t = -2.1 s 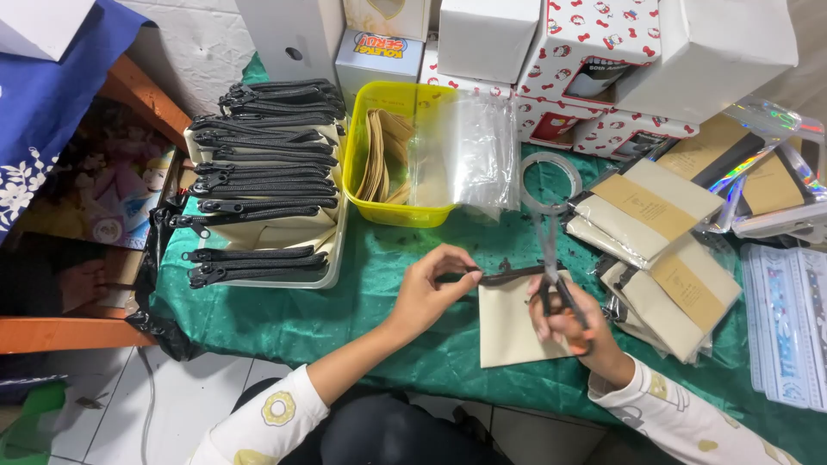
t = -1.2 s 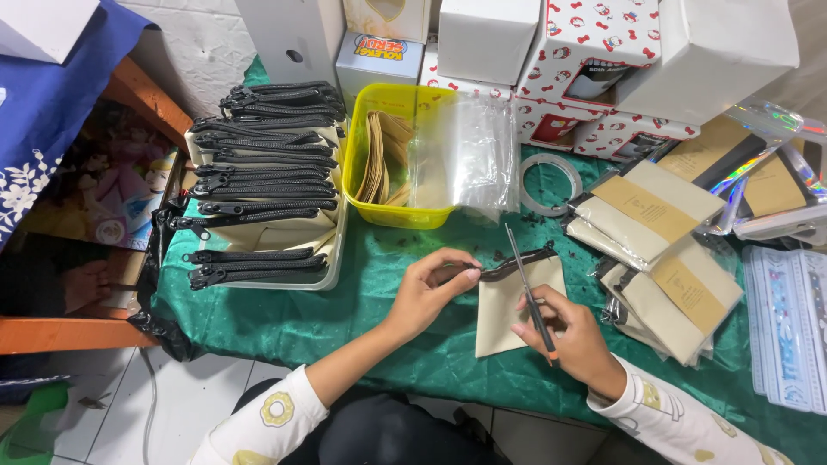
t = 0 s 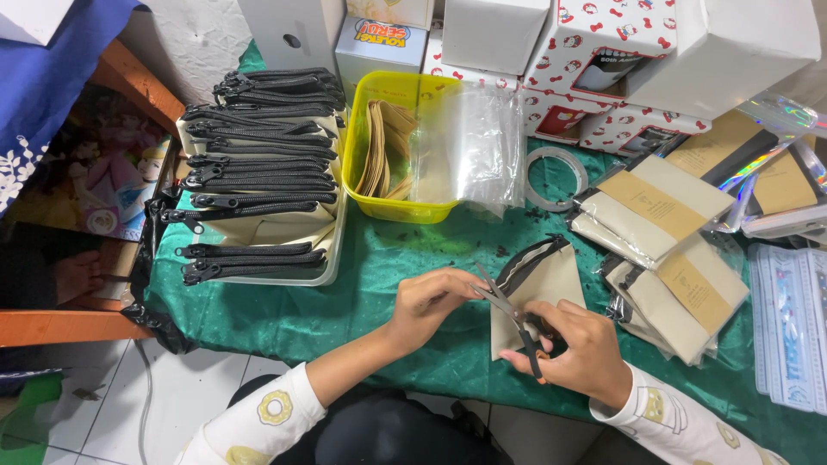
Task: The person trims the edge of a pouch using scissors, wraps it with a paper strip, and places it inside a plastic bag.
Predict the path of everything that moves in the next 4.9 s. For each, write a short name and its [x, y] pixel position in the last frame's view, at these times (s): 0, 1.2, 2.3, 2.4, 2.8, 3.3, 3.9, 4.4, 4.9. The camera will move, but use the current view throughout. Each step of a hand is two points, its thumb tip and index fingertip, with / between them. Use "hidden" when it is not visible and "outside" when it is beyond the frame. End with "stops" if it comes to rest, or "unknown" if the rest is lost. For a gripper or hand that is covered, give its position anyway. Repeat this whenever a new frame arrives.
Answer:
orange and black scissors: [517, 319] [518, 316] [522, 316] [523, 316] [521, 315] [523, 317] [536, 315] [541, 308] [536, 322]
cream pouch with black zipper: [540, 292] [533, 287] [532, 292] [531, 292] [531, 291] [531, 293] [527, 299] [516, 297] [519, 293]
left hand: [470, 293]/[476, 297] [469, 287]/[476, 293] [467, 285]/[477, 290] [466, 286]/[477, 289] [471, 290]/[477, 290] [465, 285]/[476, 290] [467, 287]/[475, 292] [464, 270]/[469, 265] [477, 306]/[472, 296]
right hand: [499, 355]/[524, 319] [505, 354]/[528, 322] [507, 353]/[534, 323] [512, 348]/[535, 327] [507, 348]/[536, 325] [506, 351]/[541, 330] [517, 350]/[541, 322] [513, 351]/[540, 317] [510, 352]/[527, 321]

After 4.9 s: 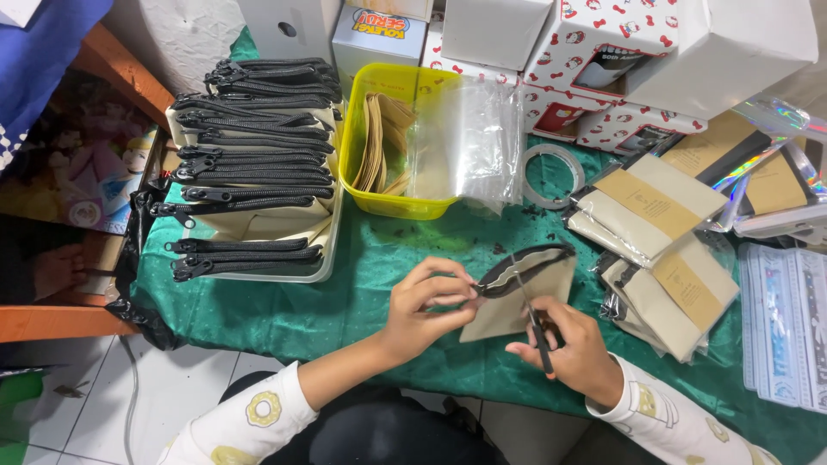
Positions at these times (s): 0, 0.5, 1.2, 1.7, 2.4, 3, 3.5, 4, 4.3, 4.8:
orange and black scissors: [534, 320] [525, 321] [503, 327] [501, 332] [504, 329] [510, 333] [510, 330] [509, 331] [506, 330] [516, 321]
cream pouch with black zipper: [519, 292] [504, 271] [492, 277] [487, 278] [488, 273] [487, 273] [484, 273] [488, 271] [487, 272] [479, 279]
left hand: [476, 305]/[472, 295] [464, 313]/[459, 314] [452, 333]/[464, 331] [458, 336]/[461, 334] [454, 334]/[462, 332] [457, 335]/[462, 333] [458, 334]/[461, 332] [459, 335]/[465, 333] [462, 337]/[461, 335] [448, 322]/[458, 330]
right hand: [508, 350]/[525, 319] [498, 367]/[527, 308] [487, 372]/[528, 318] [489, 379]/[532, 334] [489, 364]/[547, 347] [492, 378]/[555, 353] [494, 387]/[541, 332] [492, 394]/[539, 333] [489, 395]/[536, 326] [481, 383]/[511, 307]

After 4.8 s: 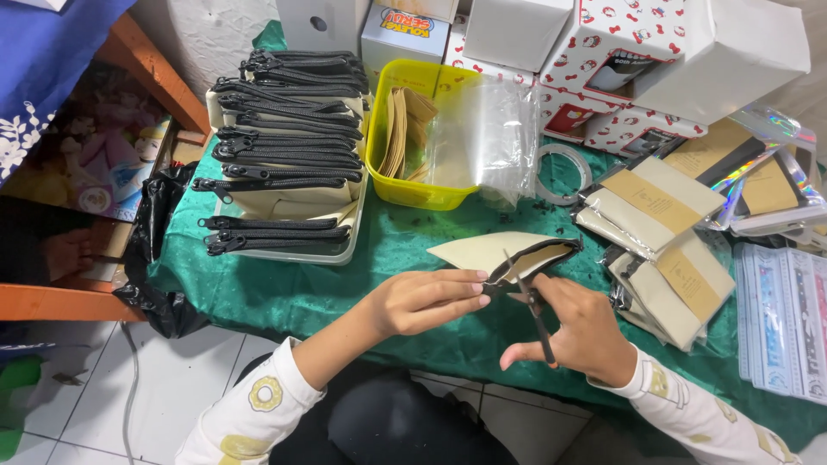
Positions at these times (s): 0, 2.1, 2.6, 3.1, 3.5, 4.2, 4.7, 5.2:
orange and black scissors: [531, 302] [488, 293] stops
cream pouch with black zipper: [504, 256] [495, 259] [509, 262] [499, 251] [483, 281] [488, 272] [519, 281] [512, 282]
left hand: [474, 295]/[483, 303] [447, 258]/[449, 251] [456, 263]/[458, 247] [463, 257]/[473, 249] [452, 243]/[455, 248] [454, 239]/[452, 237] [470, 254]/[470, 252] [461, 260]/[460, 242]

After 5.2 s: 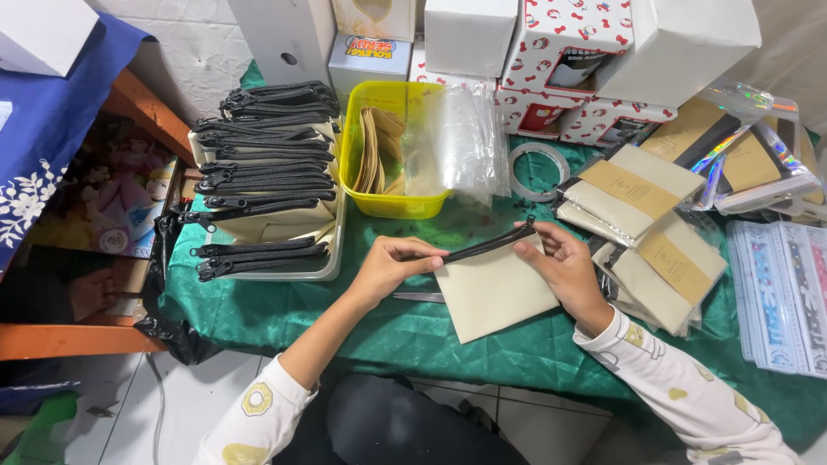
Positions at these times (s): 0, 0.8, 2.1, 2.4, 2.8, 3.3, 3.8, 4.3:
cream pouch with black zipper: [496, 283] [500, 298] [502, 344] [500, 341] [501, 325] [515, 302] [510, 294] [501, 278]
left hand: [443, 266]/[442, 249] [448, 300]/[458, 267] [468, 290]/[479, 271] [467, 290]/[470, 282] [469, 284]/[477, 281] [466, 286]/[470, 287] [450, 282]/[454, 287] [437, 259]/[440, 244]
right hand: [516, 245]/[520, 224] [514, 239]/[505, 226] [485, 282]/[478, 271] [487, 280]/[482, 268] [506, 260]/[500, 252] [534, 238]/[526, 231] [552, 229]/[547, 224] [562, 236]/[563, 223]

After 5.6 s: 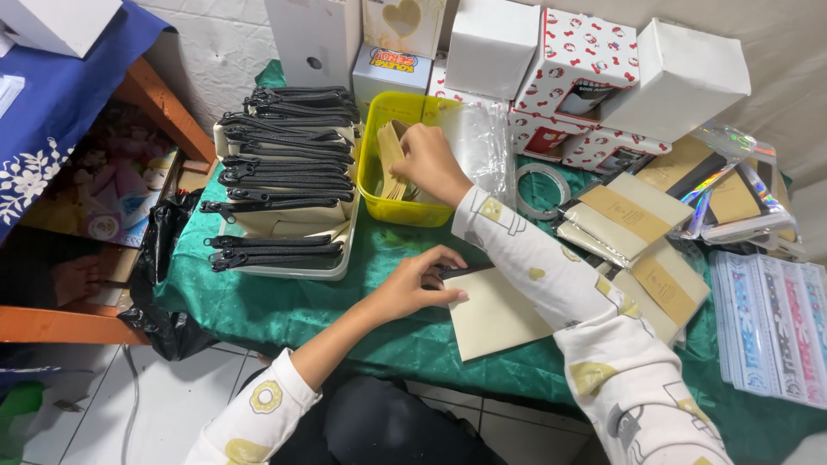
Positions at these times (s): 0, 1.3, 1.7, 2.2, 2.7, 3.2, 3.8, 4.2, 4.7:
cream pouch with black zipper: [498, 313] [479, 296] [478, 286] [470, 267] [475, 279] [491, 298] [507, 276] stops
brown paper strip: [390, 152] [503, 279] [492, 296] [470, 267] [476, 279] [491, 298] [504, 276] stops
clear plastic bag: hidden hidden hidden hidden hidden hidden [485, 152] [492, 154] [426, 294]
left hand: [466, 298]/[464, 264] [461, 268]/[447, 272] [456, 263]/[438, 276] [437, 257]/[419, 264] [458, 266]/[436, 238] [479, 288]/[458, 249] [489, 190]/[493, 167] [485, 158]/[495, 157] [484, 341]/[471, 343]
right hand: [393, 174]/[403, 168] [498, 270]/[492, 292] [489, 299]/[493, 307] [493, 300]/[489, 268] [486, 304]/[491, 272] [485, 282]/[499, 280] [502, 257]/[516, 262] [501, 259]/[513, 263] [520, 262]/[517, 248]

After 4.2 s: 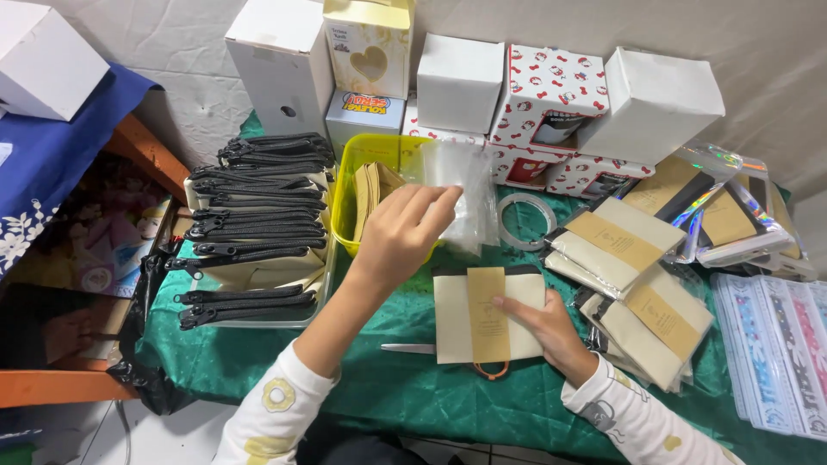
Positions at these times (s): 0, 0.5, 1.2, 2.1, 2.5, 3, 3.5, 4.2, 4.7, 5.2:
cream pouch with black zipper: [488, 315] [495, 313] [495, 310] [490, 315] [489, 319] [490, 319] [485, 327] [485, 328] [485, 331] [486, 324]
brown paper strip: [488, 315] [495, 313] [492, 309] [489, 315] [488, 318] [487, 319] [484, 325] [483, 328] [482, 332] [485, 323]
clear plastic bag: [455, 194] [401, 341] [402, 345] [408, 301] [390, 299] [389, 309] [376, 330] [334, 339] [369, 318] [395, 299]
clear plastic bag: hidden [427, 337] [426, 323] [485, 247] [457, 212] [424, 138] [448, 219] [367, 180] [417, 198] [447, 209]
left hand: [448, 199]/[458, 197] [465, 390]/[449, 393] [423, 313]/[415, 304] [417, 258]/[453, 184] [434, 261]/[448, 219] [415, 336]/[417, 168] [394, 262]/[418, 205] [347, 298]/[356, 180] [429, 263]/[399, 135] [431, 285]/[435, 205]
right hand: [481, 297]/[495, 300] [503, 299]/[501, 283] [489, 289]/[507, 287] [487, 295]/[501, 296] [483, 303]/[497, 303] [491, 305]/[494, 300] [487, 312]/[495, 293] [486, 316]/[493, 300] [485, 319]/[488, 302] [482, 310]/[499, 301]

